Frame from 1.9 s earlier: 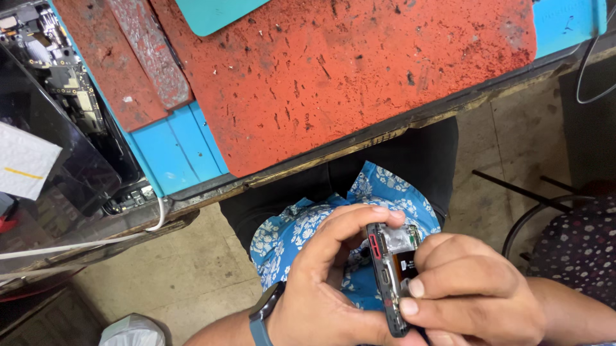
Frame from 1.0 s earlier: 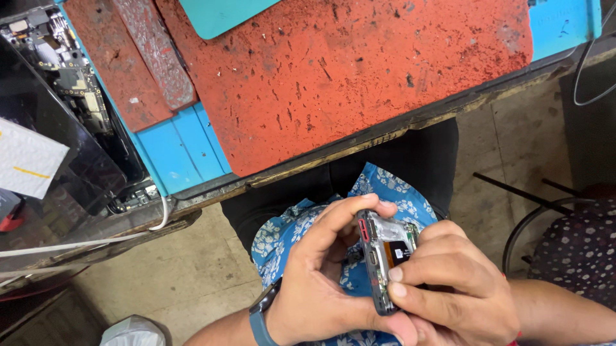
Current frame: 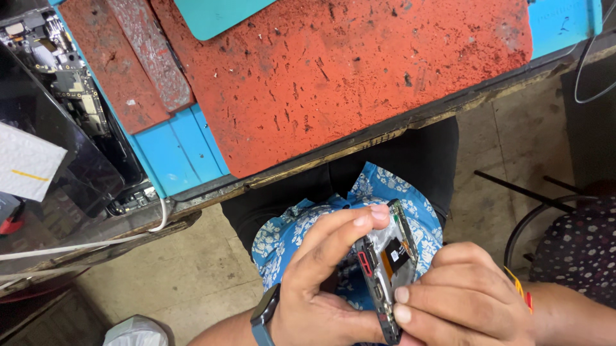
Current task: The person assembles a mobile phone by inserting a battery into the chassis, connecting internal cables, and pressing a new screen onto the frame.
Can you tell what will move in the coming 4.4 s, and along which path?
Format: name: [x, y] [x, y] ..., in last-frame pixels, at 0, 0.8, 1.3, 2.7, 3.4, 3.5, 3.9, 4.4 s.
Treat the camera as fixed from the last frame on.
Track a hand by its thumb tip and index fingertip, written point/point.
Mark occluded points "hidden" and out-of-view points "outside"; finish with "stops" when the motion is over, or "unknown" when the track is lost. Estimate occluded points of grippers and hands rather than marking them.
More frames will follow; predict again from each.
left hand: [406, 329]/[367, 225] [404, 326]/[367, 214] [404, 330]/[367, 212] [404, 331]/[376, 216] [402, 328]/[371, 211] stops
right hand: [398, 335]/[403, 308] [396, 323]/[402, 296] [394, 321]/[400, 295] [424, 312]/[412, 293] [408, 304]/[408, 285] [415, 307]/[411, 291] [411, 309]/[404, 293] [398, 313]/[412, 286]

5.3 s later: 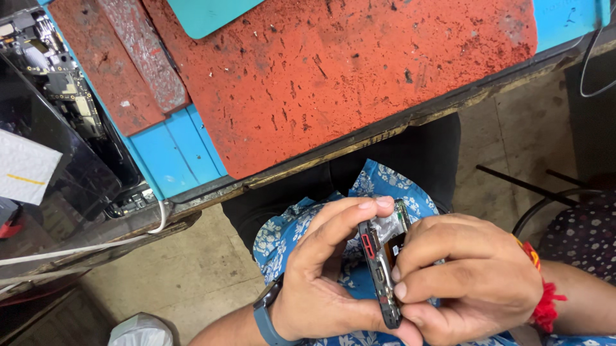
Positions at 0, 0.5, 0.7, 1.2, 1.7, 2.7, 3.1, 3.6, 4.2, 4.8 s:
left hand: [406, 327]/[372, 212] [407, 330]/[372, 213] [408, 329]/[370, 213] [408, 323]/[373, 212] [409, 326]/[372, 210] [410, 333]/[368, 214] [411, 328]/[367, 215] [411, 327]/[362, 212] [408, 307]/[361, 215] [411, 317]/[363, 224]
right hand: [405, 309]/[405, 290] [402, 308]/[403, 293] [401, 310]/[402, 293] [406, 313]/[403, 293] [413, 309]/[410, 284] [402, 307]/[404, 293] [401, 309]/[402, 292] [416, 313]/[404, 293] [406, 320]/[403, 295] [404, 328]/[406, 301]

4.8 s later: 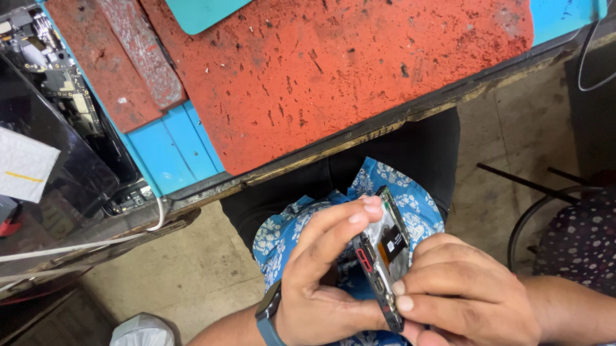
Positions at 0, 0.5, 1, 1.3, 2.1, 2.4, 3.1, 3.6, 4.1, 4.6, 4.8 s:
open black phone chassis: [383, 259] [373, 252] [374, 251] [378, 286] [390, 292] [395, 290] [398, 284] [396, 276] [399, 271] stops
left hand: [410, 316]/[362, 222] [408, 305]/[352, 226] [404, 318]/[351, 257] outside/[347, 201] outside/[401, 206] outside/[406, 202] [376, 341]/[409, 197] [380, 324]/[409, 192] [395, 327]/[408, 191] [401, 336]/[416, 197] [403, 333]/[414, 195]
right hand: [404, 326]/[405, 299] [410, 316]/[402, 292] [409, 324]/[400, 311] [472, 266]/[471, 225] [385, 310]/[384, 296] [385, 308]/[396, 292] [391, 304]/[398, 288] [398, 287]/[396, 274] [394, 298]/[402, 269] [403, 310]/[405, 286] [402, 306]/[405, 279]

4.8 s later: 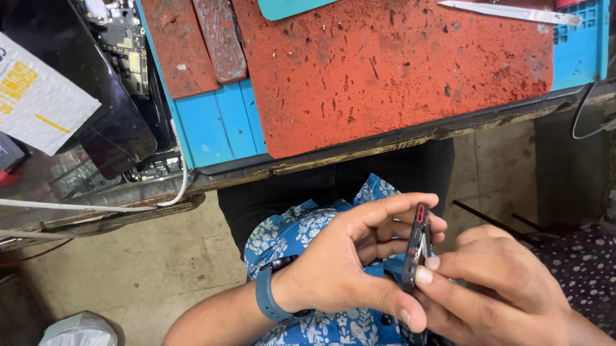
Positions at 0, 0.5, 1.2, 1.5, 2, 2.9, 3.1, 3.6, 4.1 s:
open black phone chassis: [417, 273] [418, 274] [420, 274] [415, 272] [421, 274] [426, 281] [419, 283] [420, 282] [426, 282]
left hand: [419, 323]/[428, 206] [423, 323]/[430, 206] [424, 323]/[432, 203] [413, 308]/[426, 201] [412, 313]/[428, 202] [405, 303]/[446, 197] [396, 274]/[451, 200] [407, 264]/[416, 242] [426, 268]/[431, 256]
right hand: [408, 306]/[420, 277] [412, 305]/[423, 278] [413, 300]/[424, 275] [412, 279]/[420, 267] [426, 283]/[432, 264] [452, 272]/[462, 248] [439, 257]/[450, 242] [436, 250]/[452, 241] [447, 252]/[456, 246]

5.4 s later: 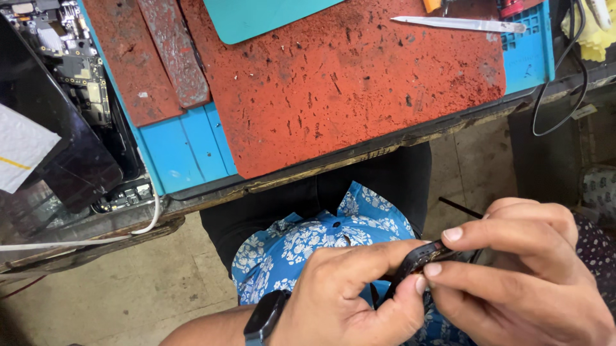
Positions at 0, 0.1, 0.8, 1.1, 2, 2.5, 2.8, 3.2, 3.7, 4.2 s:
open black phone chassis: [417, 277] [417, 276] [424, 281] [435, 278] [454, 289] [453, 293] [458, 299] [444, 295] [446, 277] [461, 267]
left hand: [418, 289]/[431, 253] [424, 285]/[436, 248] [423, 291]/[431, 251] [428, 296]/[433, 253] [429, 311]/[439, 267] [432, 319]/[441, 272] [431, 329]/[443, 281] [423, 320]/[437, 274] [421, 298]/[431, 257] [427, 288]/[448, 239]
right hand: [424, 275]/[437, 264] [429, 271]/[442, 261] [433, 276]/[454, 272] [433, 287]/[453, 282] [438, 308]/[444, 318] [447, 326]/[452, 329] [453, 325]/[462, 327] [461, 309]/[497, 294] [446, 304]/[456, 244] [450, 288]/[484, 246]

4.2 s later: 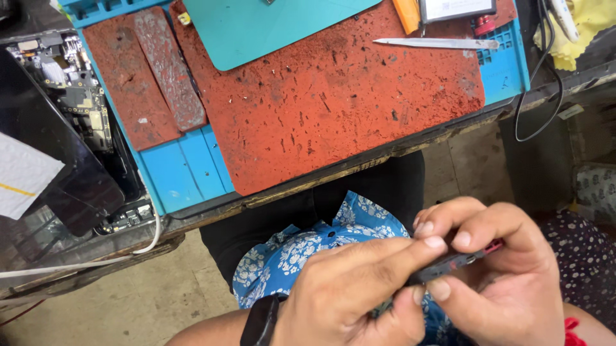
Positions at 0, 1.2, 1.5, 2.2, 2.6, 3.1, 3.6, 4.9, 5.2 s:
open black phone chassis: [445, 268] [430, 282] [429, 287] [428, 284] [428, 280] [427, 279] [419, 278] [419, 294] [422, 297]
left hand: [413, 290]/[430, 242] [394, 294]/[405, 258] [392, 294]/[402, 277] [393, 292]/[400, 273] [391, 290]/[396, 271] [392, 293]/[398, 270] [394, 292]/[398, 267] [387, 321]/[394, 282] [388, 319]/[397, 284]
right hand: [438, 288]/[466, 246] [414, 295]/[460, 253] [413, 302]/[456, 262] [414, 295]/[447, 259] [409, 294]/[442, 261] [409, 295]/[441, 260] [405, 284]/[443, 254] [372, 314]/[410, 320] [377, 321]/[409, 322]

